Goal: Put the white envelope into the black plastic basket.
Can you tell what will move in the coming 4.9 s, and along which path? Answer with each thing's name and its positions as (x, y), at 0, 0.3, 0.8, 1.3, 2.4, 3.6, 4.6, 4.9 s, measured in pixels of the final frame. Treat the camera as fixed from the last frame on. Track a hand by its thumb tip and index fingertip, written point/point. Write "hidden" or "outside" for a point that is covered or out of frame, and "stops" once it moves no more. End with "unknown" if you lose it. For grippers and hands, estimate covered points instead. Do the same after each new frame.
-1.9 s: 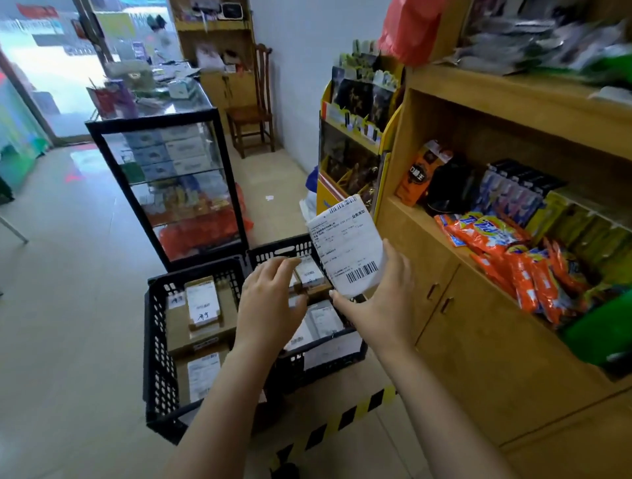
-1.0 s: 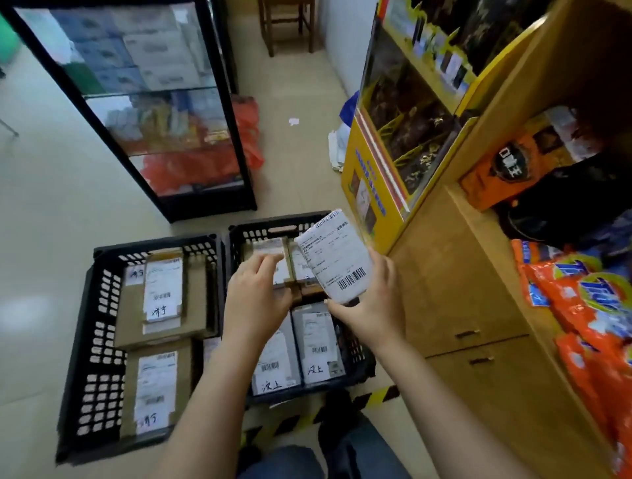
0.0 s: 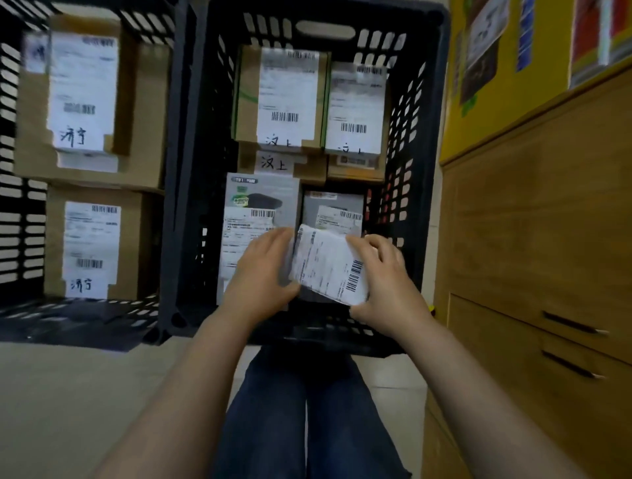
small parcel with white label: (329, 265) (326, 269) (322, 285) (327, 300) hidden hidden hidden hidden
left hand: (300, 279)/(291, 224) (290, 297)/(274, 227) (295, 298)/(275, 230) (284, 287)/(280, 239) unknown
right hand: (348, 305)/(350, 234) (360, 298)/(341, 240) (331, 298)/(331, 252) (350, 292)/(350, 239) unknown

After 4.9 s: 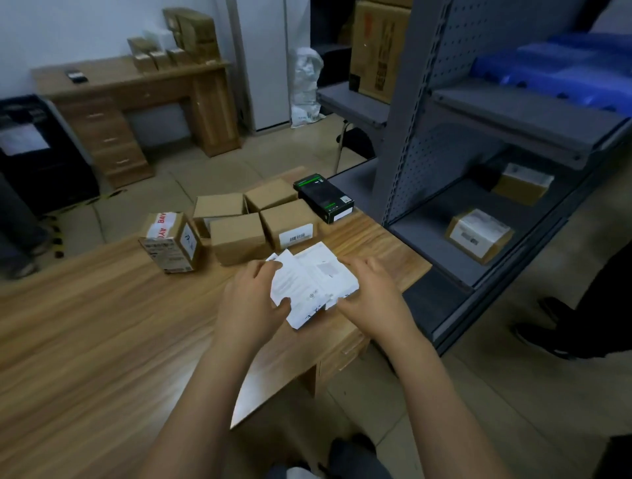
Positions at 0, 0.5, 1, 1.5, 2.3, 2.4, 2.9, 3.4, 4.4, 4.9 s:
flat white package with hang tab: (298, 288) (291, 285) (285, 294) (267, 306) (220, 313) (218, 319) (214, 322) (213, 313) outside outside
left hand: (292, 293)/(280, 258) (302, 306)/(275, 276) (305, 323)/(276, 290) (272, 342)/(245, 303) (209, 356)/(193, 310) (209, 367)/(193, 323) (189, 375)/(180, 340) (163, 373)/(154, 353) (186, 75)/(158, 2) (308, 74)/(299, 5)
right hand: (339, 295)/(338, 255) (322, 286)/(310, 251) (311, 306)/(302, 269) (285, 327)/(280, 289) (228, 339)/(233, 300) (227, 345)/(231, 309) (211, 343)/(225, 308) (185, 349)/(229, 302) (215, 68)/outside (339, 68)/outside

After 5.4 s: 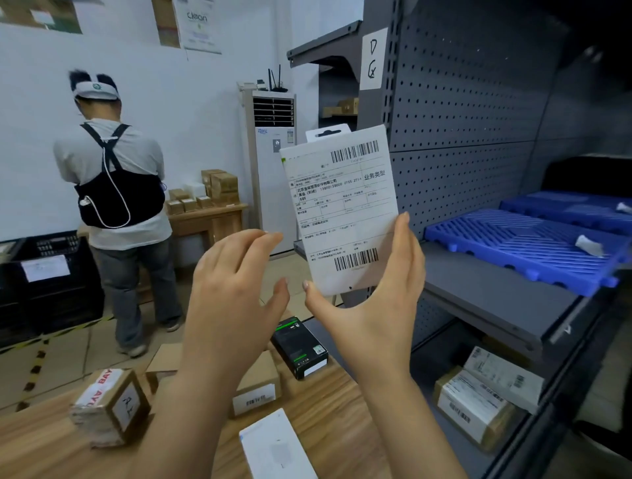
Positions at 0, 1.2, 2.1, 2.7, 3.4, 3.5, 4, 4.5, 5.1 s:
flat white package with hang tab: (343, 211) (341, 272) hidden hidden hidden hidden hidden hidden hidden
left hand: (280, 279)/(274, 237) (285, 339)/(283, 296) outside unknown
right hand: (307, 286)/(405, 214) (314, 330)/(394, 270) unknown

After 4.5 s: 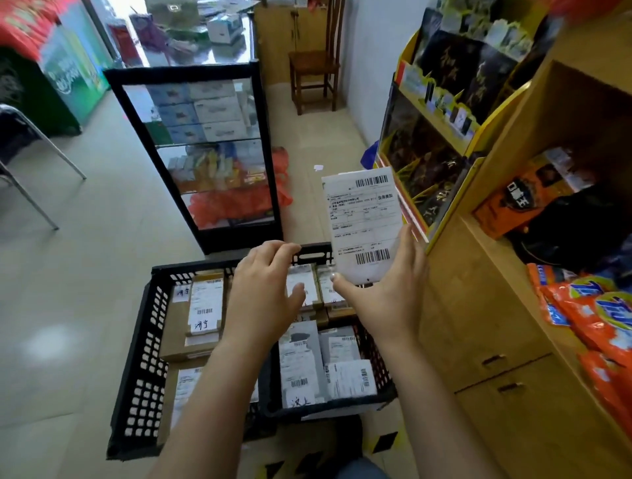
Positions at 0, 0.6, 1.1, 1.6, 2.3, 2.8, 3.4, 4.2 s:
flat white package with hang tab: (363, 226) (347, 252) (334, 278) (332, 278) (333, 277) (333, 277) hidden hidden
left hand: (300, 285)/(295, 248) (314, 278)/(311, 258) (310, 305)/(305, 281) (311, 308)/(307, 285) (305, 255)/(299, 237) (265, 324)/(240, 299) unknown
right hand: (335, 274)/(409, 222) (334, 275)/(372, 246) (323, 295)/(347, 271) (321, 294)/(336, 275) (321, 249)/(322, 233) (274, 301)/(255, 278) unknown

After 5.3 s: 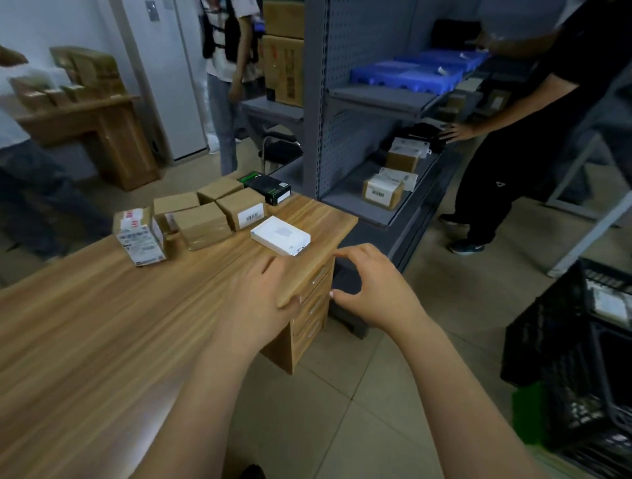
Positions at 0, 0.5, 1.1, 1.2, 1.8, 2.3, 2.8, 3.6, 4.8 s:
flat white package with blue corner: (280, 236) (280, 236) (281, 234) (280, 238) (269, 232) (239, 246) (234, 257) (246, 172) (412, 106)
left hand: (300, 294)/(294, 254) (268, 233)/(264, 209) (290, 242)/(272, 224) (291, 246)/(272, 227) (278, 243)/(262, 211) (239, 263)/(227, 237) (218, 286)/(215, 273) (209, 208)/(205, 187) (372, 150)/(374, 119)
right hand: (328, 290)/(331, 248) (303, 231)/(307, 207) (307, 236)/(302, 232) (306, 240)/(300, 235) (292, 233)/(284, 219) (250, 258)/(251, 239) (238, 270)/(251, 242) (229, 199)/(269, 166) (397, 145)/(453, 102)

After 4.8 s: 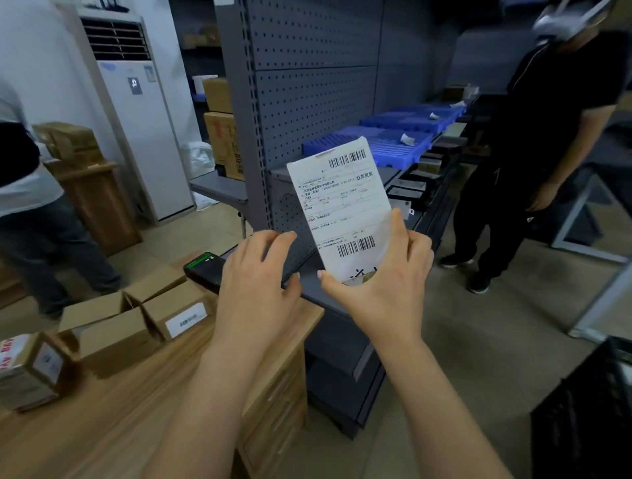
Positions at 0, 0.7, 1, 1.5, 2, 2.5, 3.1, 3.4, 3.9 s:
flat white package with blue corner: (345, 211) (390, 230) (409, 237) (567, 374) hidden hidden hidden hidden hidden
left hand: (290, 278)/(289, 237) (339, 282)/(343, 245) (349, 278)/(357, 246) (453, 377)/(481, 338) unknown
right hand: (322, 275)/(397, 210) (367, 280)/(438, 234) (374, 281)/(458, 250) (484, 405)/outside unknown

